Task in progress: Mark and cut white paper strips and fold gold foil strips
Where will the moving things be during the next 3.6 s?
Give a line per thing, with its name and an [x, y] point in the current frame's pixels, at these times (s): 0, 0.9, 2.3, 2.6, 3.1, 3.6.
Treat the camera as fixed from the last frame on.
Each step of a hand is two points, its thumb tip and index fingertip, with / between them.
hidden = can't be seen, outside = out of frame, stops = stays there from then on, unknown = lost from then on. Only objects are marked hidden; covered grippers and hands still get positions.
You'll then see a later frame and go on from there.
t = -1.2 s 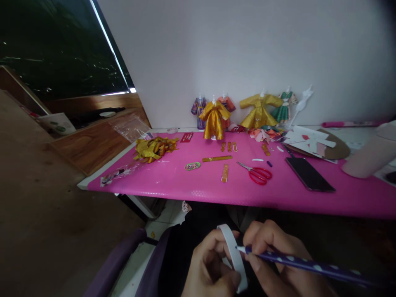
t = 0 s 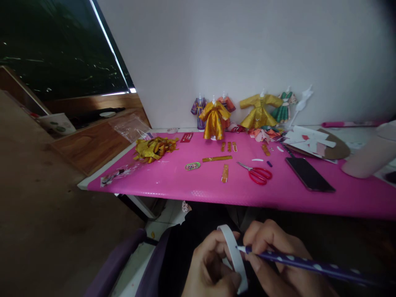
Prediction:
left hand: [235, 287]/[241, 242] [236, 285]/[243, 243] [238, 286]/[244, 247] [238, 287]/[243, 245] [242, 286]/[246, 247] [240, 287]/[246, 248]

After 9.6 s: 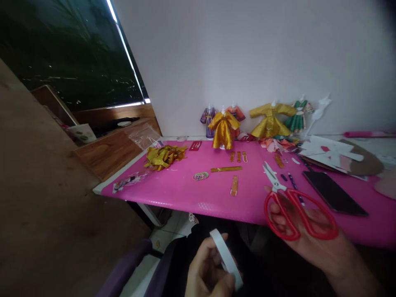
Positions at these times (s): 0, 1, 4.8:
red-handled scissors: [292, 206] [255, 250] [260, 248]
right hand: [300, 206]/[286, 202] [239, 276]/[231, 236] [244, 264]/[238, 235]

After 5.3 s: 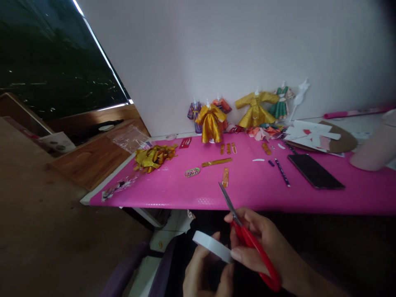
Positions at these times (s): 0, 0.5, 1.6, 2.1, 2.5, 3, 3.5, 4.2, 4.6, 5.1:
white tape roll: hidden [213, 247] [213, 245] [214, 245] [212, 246] [213, 248] [215, 247] [212, 246] [198, 245] [212, 251]
red-handled scissors: [246, 234] [246, 235] [244, 235] [244, 234] [245, 235] [244, 236] [246, 236] [245, 234] [247, 229] [243, 242]
right hand: [233, 257]/[224, 225] [233, 256]/[224, 226] [232, 259]/[223, 228] [232, 258]/[223, 227] [229, 256]/[223, 228] [228, 256]/[224, 229] [235, 259]/[225, 231] [233, 256]/[224, 228] [230, 245]/[226, 221] [231, 263]/[223, 233]

